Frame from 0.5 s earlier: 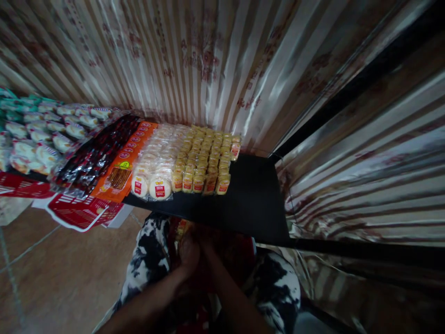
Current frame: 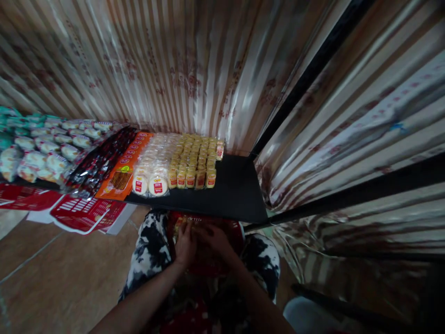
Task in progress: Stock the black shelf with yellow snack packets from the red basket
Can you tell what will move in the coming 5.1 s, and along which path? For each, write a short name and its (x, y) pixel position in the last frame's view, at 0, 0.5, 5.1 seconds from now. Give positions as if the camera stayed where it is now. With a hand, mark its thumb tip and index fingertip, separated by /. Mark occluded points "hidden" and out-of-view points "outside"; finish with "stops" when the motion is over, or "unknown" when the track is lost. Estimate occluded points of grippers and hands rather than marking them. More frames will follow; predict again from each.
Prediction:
yellow snack packet: hidden (211, 221) (220, 154)
left hand: (193, 236)/(193, 223) (206, 226)/(207, 223) unknown
right hand: (201, 231)/(199, 227) (215, 224)/(217, 216) unknown

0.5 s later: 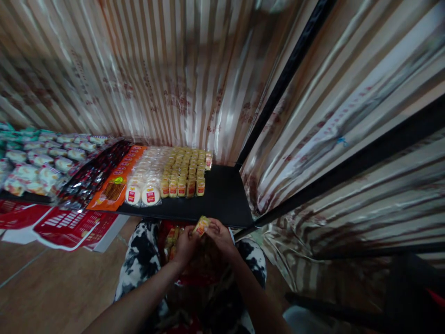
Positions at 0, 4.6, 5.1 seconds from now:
yellow snack packet: (201, 226) (209, 164) (209, 164)

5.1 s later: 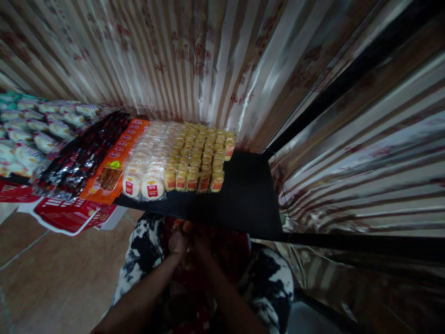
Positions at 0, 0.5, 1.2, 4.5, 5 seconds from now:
yellow snack packet: hidden (198, 237) (231, 219) (227, 157) (227, 157)
left hand: (185, 233)/(183, 230) (190, 242)/(194, 236) unknown

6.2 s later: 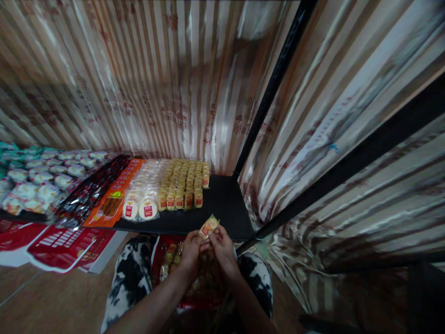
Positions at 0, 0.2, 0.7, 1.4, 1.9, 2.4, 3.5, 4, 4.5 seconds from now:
yellow snack packet: (209, 226) (216, 212) (211, 188) (207, 185) stops
yellow snack packet: hidden hidden hidden hidden hidden hidden hidden (171, 259) (184, 256)
left hand: (202, 235)/(202, 234) (208, 224)/(206, 221) (214, 199)/(212, 194) unknown
right hand: (209, 232)/(209, 227) (218, 214)/(219, 207) (212, 192)/(213, 184) (210, 188)/(210, 184) (210, 188)/(210, 186) (211, 206)/(210, 201) unknown

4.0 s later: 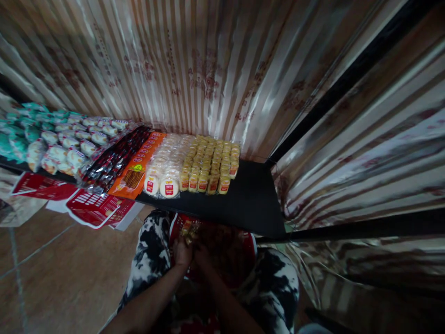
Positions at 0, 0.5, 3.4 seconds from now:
yellow snack packet: (188, 238) (204, 241) (235, 173)
left hand: (188, 244)/(186, 238) (198, 245)/(197, 234) (240, 189)/(234, 182)
right hand: (189, 245)/(186, 243) (210, 244)/(209, 238) (238, 180)/(236, 173)

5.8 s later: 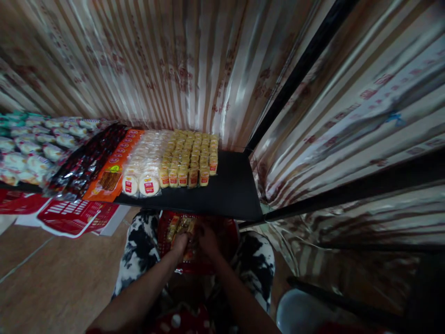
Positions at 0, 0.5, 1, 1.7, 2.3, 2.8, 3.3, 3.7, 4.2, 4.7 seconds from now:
yellow snack packet: hidden (195, 231) (212, 214) (220, 173) (214, 171) stops
right hand: (200, 231)/(196, 223) (204, 232)/(200, 221) (215, 220)/(212, 208) (220, 180)/(219, 177) (217, 176)/(217, 171) (218, 178)/(215, 172) (226, 161)/(217, 161) (225, 156)/(217, 158) (227, 153)/(218, 155) (228, 148)/(219, 151)

